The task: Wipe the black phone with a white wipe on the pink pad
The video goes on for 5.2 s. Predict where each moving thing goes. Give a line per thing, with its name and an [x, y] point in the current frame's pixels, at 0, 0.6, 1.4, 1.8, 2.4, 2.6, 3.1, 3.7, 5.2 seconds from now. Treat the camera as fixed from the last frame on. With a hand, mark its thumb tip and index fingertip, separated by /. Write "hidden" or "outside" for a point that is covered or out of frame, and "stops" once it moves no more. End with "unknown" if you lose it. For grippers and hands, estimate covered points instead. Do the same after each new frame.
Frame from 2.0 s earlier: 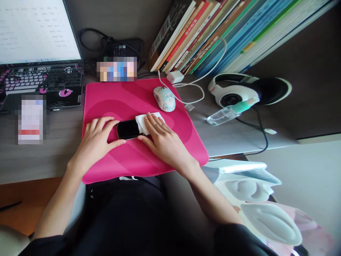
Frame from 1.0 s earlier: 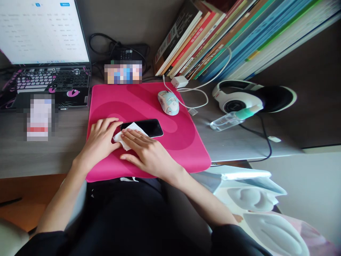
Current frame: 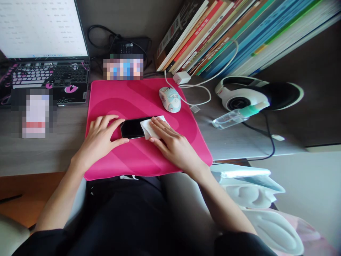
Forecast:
white wipe: [153, 127] [128, 126] [155, 136] [147, 123] [154, 136] [183, 126] [197, 133] stops
left hand: [127, 139]/[126, 120] [121, 138]/[122, 119] [127, 140]/[126, 121] [127, 140]/[126, 121] [126, 139]/[124, 120] [123, 137]/[123, 117] [123, 136]/[129, 124] [122, 137]/[129, 126] [121, 138]/[131, 129]
right hand: [150, 140]/[148, 121] [114, 152]/[116, 126] [153, 143]/[147, 130] [140, 139]/[141, 117] [165, 138]/[149, 133] [194, 133]/[179, 122] [150, 135]/[144, 119] stops

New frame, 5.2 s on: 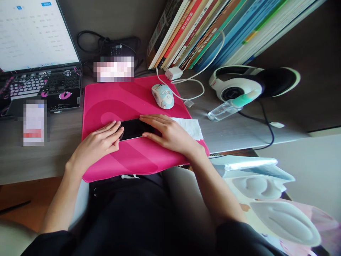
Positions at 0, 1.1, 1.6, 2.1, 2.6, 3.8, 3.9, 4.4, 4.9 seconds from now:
left hand: [116, 140]/[125, 130] [103, 136]/[105, 134] [118, 142]/[113, 124] stops
right hand: [143, 135]/[137, 119] [145, 135]/[140, 114] [144, 135]/[141, 114] [144, 135]/[141, 114] [144, 135]/[141, 115] stops

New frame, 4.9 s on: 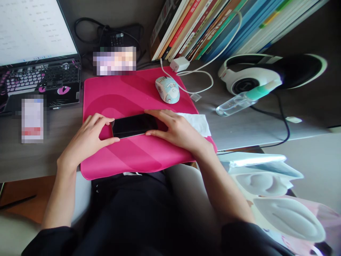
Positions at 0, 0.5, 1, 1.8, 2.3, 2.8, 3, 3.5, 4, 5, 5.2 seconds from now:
right hand: [147, 132]/[142, 112] [147, 132]/[142, 112] [147, 133]/[142, 112] [147, 132]/[141, 112] [148, 131]/[142, 112] [148, 132]/[141, 112] [147, 132]/[141, 112] [147, 132]/[141, 113] [147, 132]/[141, 113] [147, 132]/[141, 112] [154, 135]/[152, 102]

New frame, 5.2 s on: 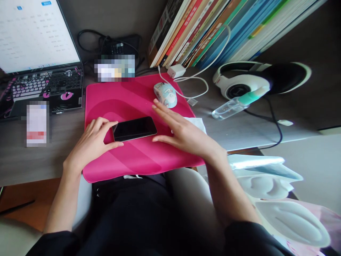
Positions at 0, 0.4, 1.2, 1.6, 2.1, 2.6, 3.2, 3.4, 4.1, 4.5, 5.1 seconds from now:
white wipe: [196, 126] [185, 126] [143, 121] [139, 127] [123, 128] [114, 127] [145, 133] [168, 121] [183, 119] stops
left hand: [121, 143]/[119, 122] [123, 143]/[120, 120] [122, 141]/[121, 121] [122, 142]/[121, 122] [118, 141]/[119, 121] [110, 141]/[112, 119] [116, 141]/[115, 122] [118, 141]/[115, 121] [117, 137]/[120, 125] stops
right hand: [154, 138]/[152, 106] [181, 130]/[176, 117] [133, 141]/[136, 119] [130, 146]/[132, 124] [115, 148]/[116, 128] [104, 149]/[107, 127] [158, 139]/[141, 131] [180, 128]/[165, 116] [143, 133]/[138, 120] stops

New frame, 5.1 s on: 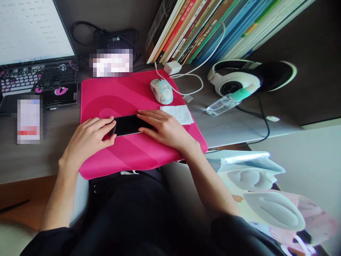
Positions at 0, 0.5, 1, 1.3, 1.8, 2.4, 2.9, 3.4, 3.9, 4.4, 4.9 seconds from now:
left hand: [113, 133]/[118, 124] [112, 132]/[118, 122] [111, 133]/[114, 120] [94, 131]/[98, 126] [114, 139]/[110, 120] [114, 136]/[111, 119] unknown
right hand: [140, 129]/[134, 117] [140, 131]/[138, 112] [140, 131]/[142, 105] [141, 132]/[143, 102] [140, 130]/[142, 103] [140, 131]/[141, 103] [140, 131]/[140, 107] [140, 131]/[139, 110] [141, 131]/[142, 105] [140, 131]/[140, 108] [140, 131]/[139, 110]

